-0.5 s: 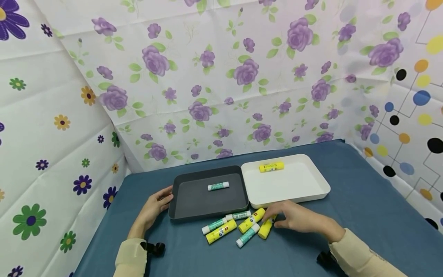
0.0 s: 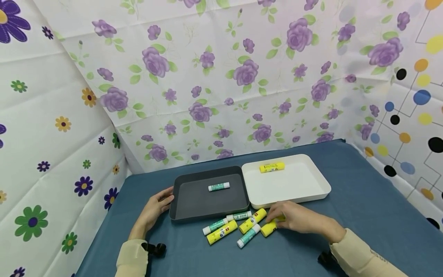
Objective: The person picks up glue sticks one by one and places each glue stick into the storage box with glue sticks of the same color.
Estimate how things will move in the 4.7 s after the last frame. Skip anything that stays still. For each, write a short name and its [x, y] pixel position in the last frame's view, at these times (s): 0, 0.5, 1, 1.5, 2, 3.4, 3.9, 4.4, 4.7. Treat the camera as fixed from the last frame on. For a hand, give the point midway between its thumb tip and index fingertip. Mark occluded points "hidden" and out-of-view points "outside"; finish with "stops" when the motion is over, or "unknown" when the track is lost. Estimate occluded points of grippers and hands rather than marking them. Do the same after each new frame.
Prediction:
yellow glue stick: [273, 225] [275, 226] [277, 221] [278, 218] [279, 213] [286, 179] [286, 172] [286, 170] [286, 168]
right hand: [266, 222] [266, 225] [269, 219] [270, 216] [271, 211] [278, 178] [277, 171] [277, 168] [278, 167]

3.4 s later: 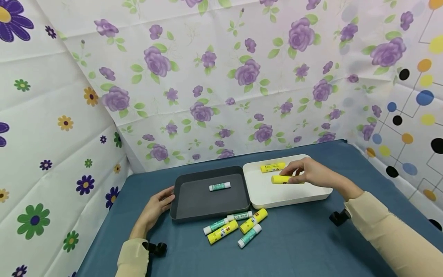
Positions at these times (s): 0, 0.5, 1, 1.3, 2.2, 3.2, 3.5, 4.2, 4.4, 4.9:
yellow glue stick: [287, 179] [287, 173] [287, 170] [287, 169] [290, 170] stops
right hand: [279, 178] [278, 171] [278, 168] [279, 167] [282, 168] [285, 167] [285, 167] [284, 163] [281, 162] [278, 162]

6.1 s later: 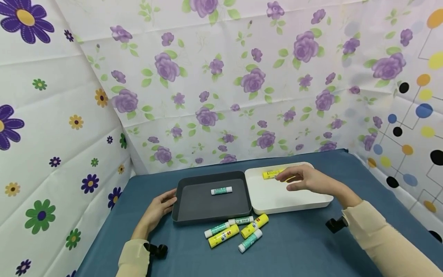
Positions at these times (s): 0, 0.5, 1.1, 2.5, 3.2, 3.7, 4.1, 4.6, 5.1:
right hand: [276, 182] [270, 193] [259, 212] [250, 233] [250, 239] [249, 241] stops

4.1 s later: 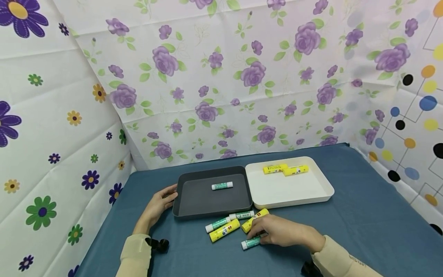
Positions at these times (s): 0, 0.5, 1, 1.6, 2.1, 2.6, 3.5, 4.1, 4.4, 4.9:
green and white glue stick: [255, 241] [255, 241] [255, 240] [252, 232] [252, 222] [248, 200] [232, 177] [224, 172] [221, 172] [220, 176]
right hand: [250, 239] [250, 238] [250, 237] [248, 229] [247, 218] [244, 198] [230, 175] [221, 170] [218, 170] [218, 173]

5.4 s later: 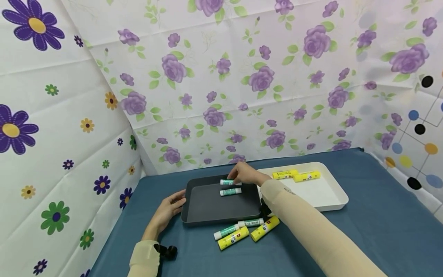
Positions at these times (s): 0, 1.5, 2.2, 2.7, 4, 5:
right hand: [228, 180] [224, 184] [227, 178] [235, 176] [252, 196] [264, 220]

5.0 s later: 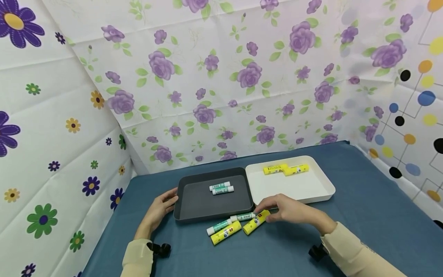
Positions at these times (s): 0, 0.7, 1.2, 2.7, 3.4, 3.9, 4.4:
yellow glue stick: [257, 222] [257, 222] [259, 225] [262, 224] [271, 208] [280, 197] [282, 190]
right hand: [255, 214] [253, 221] [254, 223] [254, 221] [264, 206] [273, 195] [273, 188]

